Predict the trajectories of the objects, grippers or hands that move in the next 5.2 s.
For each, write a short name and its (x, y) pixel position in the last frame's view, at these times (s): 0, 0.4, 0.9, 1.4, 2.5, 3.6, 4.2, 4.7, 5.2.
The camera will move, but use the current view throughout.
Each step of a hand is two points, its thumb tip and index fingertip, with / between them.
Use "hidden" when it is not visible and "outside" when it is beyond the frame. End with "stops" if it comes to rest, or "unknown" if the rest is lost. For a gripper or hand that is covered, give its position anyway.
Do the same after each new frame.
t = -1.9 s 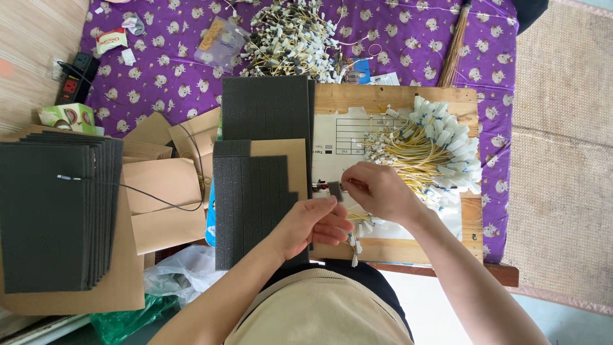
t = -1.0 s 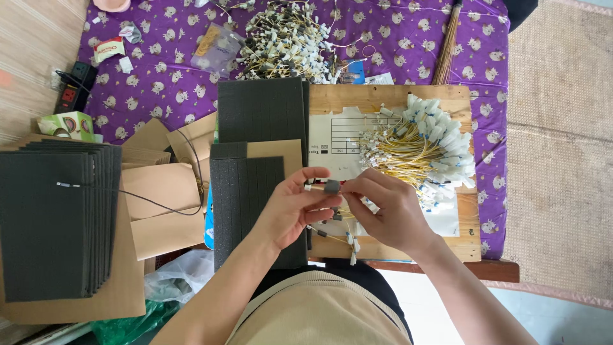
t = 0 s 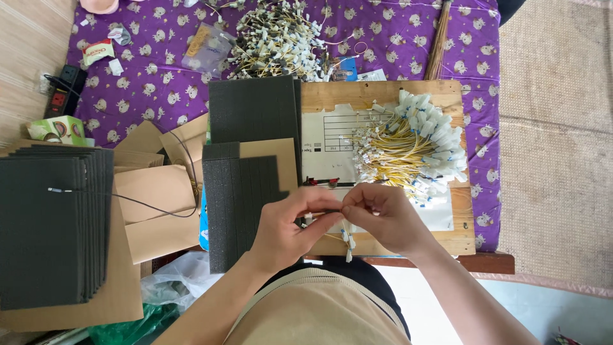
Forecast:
small dark gray foam strip: (330, 210) (330, 209) (322, 199) (322, 199) (322, 199) hidden hidden hidden hidden
yellow wire with white connectors: hidden hidden hidden (386, 133) (337, 184) (337, 185) (330, 188) stops
small dark gray foam strip: hidden hidden hidden (255, 162) (276, 166) (324, 195) (319, 183) (321, 184) (323, 189)
left hand: (340, 218)/(340, 198) (328, 210)/(333, 199) (253, 172)/(255, 160) (259, 172)/(260, 162) (281, 174)/(271, 172) (325, 185)/(320, 200) (289, 169)/(326, 176) (318, 190)/(315, 165) (324, 206)/(308, 157)
right hand: (346, 210)/(342, 212) (401, 157)/(398, 154) (390, 163)/(393, 160) (400, 139)/(392, 142) (329, 187)/(327, 184) (333, 188)/(327, 182) (337, 193)/(336, 192) stops

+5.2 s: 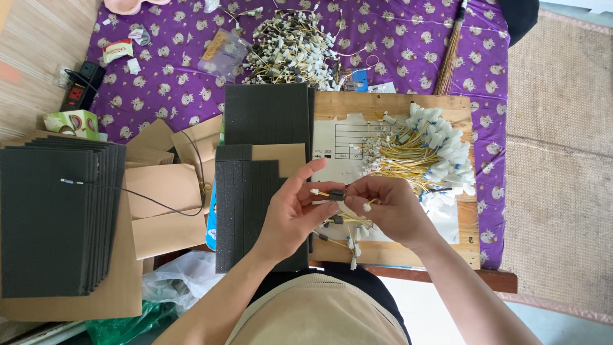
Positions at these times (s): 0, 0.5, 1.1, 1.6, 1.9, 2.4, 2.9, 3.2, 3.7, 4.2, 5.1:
yellow wire with white connectors: (346, 196) (345, 214) (342, 213) (340, 213) (340, 213) (340, 213) (340, 213) (340, 213) (340, 213) hidden hidden
small dark gray foam strip: (336, 196) (333, 212) (329, 207) (326, 204) (326, 204) (326, 204) (326, 204) (326, 204) (326, 204) hidden hidden
yellow wire with white connectors: (374, 202) (387, 175) (354, 185) (330, 191) (338, 192) (346, 194) stops
small dark gray foam strip: hidden hidden hidden hidden hidden (246, 157) (248, 158) (243, 162) (250, 158) (333, 201) (332, 200)
left hand: (339, 211)/(325, 163) (336, 214)/(333, 204) (330, 214)/(325, 201) (313, 191)/(315, 185) (313, 193)/(316, 187) (297, 186)/(302, 181) (248, 170)/(249, 157) (245, 172)/(235, 158) (254, 165)/(248, 156) (338, 207)/(331, 208) (338, 195)/(330, 205)
right hand: (350, 200)/(346, 199) (384, 183)/(371, 156) (349, 179)/(341, 164) (357, 197)/(332, 181) (362, 202)/(329, 186) (345, 198)/(337, 185) stops

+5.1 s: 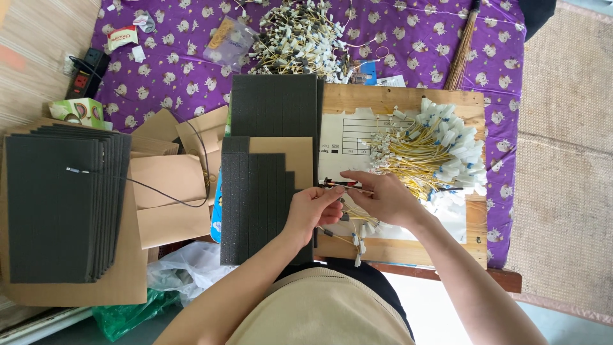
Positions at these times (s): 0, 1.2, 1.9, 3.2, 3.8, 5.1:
yellow wire with white connectors: (352, 188) (356, 189) (363, 208) (353, 210) stops
small dark gray foam strip: (338, 193) (346, 180) (355, 208) (337, 199) stops
small bunch of yellow wires with white connectors: hidden hidden hidden (429, 140) (427, 159) (438, 170)
left hand: (345, 187)/(335, 198) (337, 175)/(343, 167) (363, 215)/(365, 174) (281, 180)/(283, 157) (311, 153)/(293, 126) (368, 145)/(353, 127)
right hand: (354, 193)/(343, 177) (362, 192)/(358, 191) (367, 205)/(364, 215) (429, 146)/(425, 148) (435, 147)/(446, 157) (428, 164)/(416, 153)

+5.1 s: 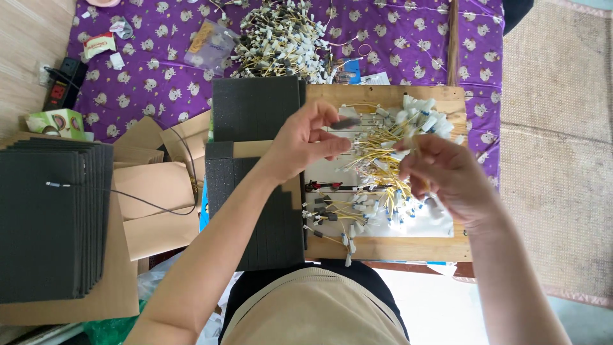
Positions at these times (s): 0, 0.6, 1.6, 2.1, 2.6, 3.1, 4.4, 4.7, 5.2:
small bunch of yellow wires with white connectors: (420, 168) (370, 173) (345, 177) (343, 182) (344, 180) (348, 179) (359, 177) (362, 175) (341, 188)
small dark gray foam strip: (344, 124) (324, 169) (300, 195) (318, 203) (325, 196) (327, 193) (324, 192) (329, 189) hidden
left hand: (348, 147)/(333, 129) (325, 171)/(313, 170) (303, 205)/(294, 202) (320, 209)/(313, 209) (327, 194)/(320, 203) (330, 196)/(332, 217) (329, 205)/(316, 165) (328, 202)/(327, 189) (254, 176)/(258, 154)
right hand: (409, 163)/(397, 152) (353, 174)/(350, 172) (332, 186)/(331, 183) (334, 190)/(334, 185) (338, 193)/(337, 186) (339, 183)/(339, 181) (338, 197)/(337, 193) (340, 184)/(332, 182) (330, 194)/(329, 190)

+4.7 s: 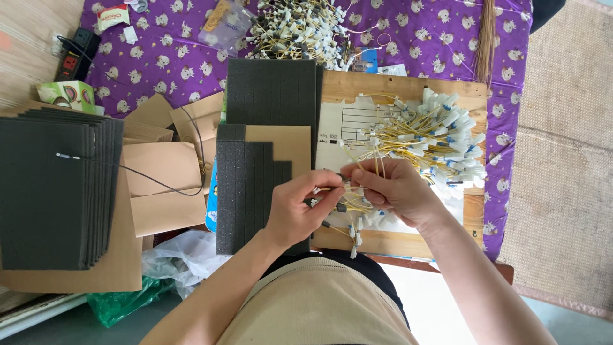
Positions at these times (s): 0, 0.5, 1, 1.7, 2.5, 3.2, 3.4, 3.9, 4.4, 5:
small bunch of yellow wires with white connectors: (378, 168) (354, 180) (353, 173) (355, 180) (357, 178) (357, 178) (357, 179) (361, 174) (374, 174) (375, 180)
small dark gray foam strip: hidden hidden (258, 160) (335, 188) (336, 185) (334, 184) (336, 181) (336, 178) (342, 183) (340, 182)
yellow wire with white connectors: hidden hidden hidden (336, 177) (339, 176) (339, 175) (340, 176) (343, 177) (347, 188) (347, 194)
left hand: (342, 193)/(342, 179) (265, 161)/(270, 139) (265, 164)/(253, 157) (331, 196)/(326, 193) (335, 193)/(331, 193) (333, 190)/(328, 192) (335, 185)/(331, 190) (342, 181)/(335, 190) (330, 195)/(330, 183) (326, 204)/(335, 204)
right hand: (355, 175)/(346, 173) (342, 185)/(341, 181) (338, 177)/(339, 170) (345, 185)/(345, 175) (348, 183)/(345, 174) (347, 182)/(345, 175) (348, 183)/(345, 176) (349, 177)/(348, 173) (353, 179)/(354, 174) (356, 180)/(359, 176)

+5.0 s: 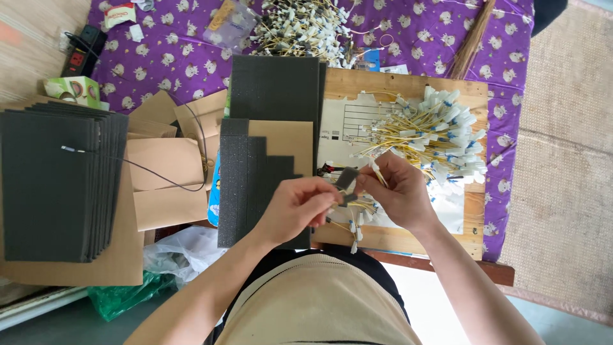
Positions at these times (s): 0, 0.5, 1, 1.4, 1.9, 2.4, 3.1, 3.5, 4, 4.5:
small bunch of yellow wires with white connectors: (380, 177) (379, 189) (377, 187) (376, 191) (371, 187) (363, 200) (368, 192) (371, 188) (358, 194) (369, 184)
small dark gray foam strip: (346, 178) (348, 172) (346, 195) (343, 191) (341, 197) (336, 200) (340, 202) (339, 204) (330, 219) hidden
yellow wire with white connectors: (352, 190) (351, 185) (354, 193) (350, 193) (348, 198) (343, 201) (348, 203) (346, 204) (339, 216) hidden
left hand: (332, 199)/(341, 200) (327, 175)/(348, 184) (351, 201)/(355, 185) (346, 193)/(342, 167) (345, 212)/(342, 162) (338, 196)/(334, 166) (344, 209)/(356, 167) (339, 200)/(352, 177) (344, 197)/(335, 170) (319, 166)/(318, 156)
right hand: (361, 177)/(364, 173) (359, 191)/(361, 188) (353, 194)/(356, 190) (352, 200)/(353, 195) (351, 200)/(350, 196) (353, 205)/(350, 207) (349, 206)/(349, 202) (348, 207)/(346, 201) (348, 207)/(341, 221) (349, 194)/(347, 192)

